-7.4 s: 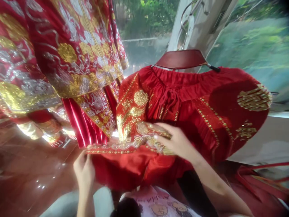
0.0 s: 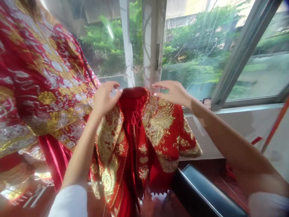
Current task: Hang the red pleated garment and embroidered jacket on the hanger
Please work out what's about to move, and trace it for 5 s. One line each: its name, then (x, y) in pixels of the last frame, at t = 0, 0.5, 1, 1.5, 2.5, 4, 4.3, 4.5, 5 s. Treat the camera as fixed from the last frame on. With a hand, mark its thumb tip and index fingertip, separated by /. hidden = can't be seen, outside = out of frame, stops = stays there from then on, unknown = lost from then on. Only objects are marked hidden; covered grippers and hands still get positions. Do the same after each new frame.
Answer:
red jacket with gold embroidery: (151, 133) (146, 131) (144, 133) (143, 129) (137, 127) (140, 126) (141, 125) (141, 121) (141, 122)
left hand: (124, 95)/(122, 98) (121, 89)/(115, 98) (113, 110)/(106, 103) (115, 147)/(114, 139) (140, 150)/(143, 152) (128, 171)/(128, 172) unknown
right hand: (154, 96)/(151, 93) (149, 89)/(155, 95) (172, 101)/(171, 99) (147, 143)/(152, 134) (136, 143)/(133, 131) (150, 146)/(155, 133) (138, 145)/(139, 131) (140, 148)/(141, 136) (160, 178)/(161, 178)

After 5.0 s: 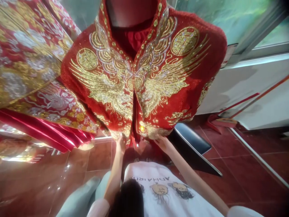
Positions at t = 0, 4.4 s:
red jacket with gold embroidery: (138, 84) (138, 92)
right hand: (156, 136)/(156, 136) (218, 20)/outside

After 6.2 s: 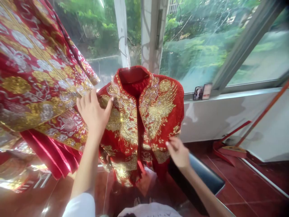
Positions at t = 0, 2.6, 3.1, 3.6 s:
red pleated skirt with gold panels: (141, 145) (150, 122) (138, 134) (135, 128)
red jacket with gold embroidery: (140, 121) (186, 143) (187, 160) (188, 179)
left hand: (112, 98)/(99, 87) (113, 113)/(117, 110) (96, 106)/(95, 105) (94, 107)/(86, 100)
right hand: (172, 135)/(175, 132) (195, 99)/(191, 103) unknown

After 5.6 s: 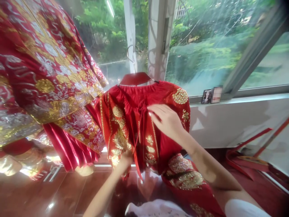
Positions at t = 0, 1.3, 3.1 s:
left hand: (132, 147)/(131, 149) (137, 134)/(138, 132) (102, 104)/(102, 102)
right hand: (149, 114)/(145, 111) (142, 132)/(140, 133) (171, 96)/(178, 95)

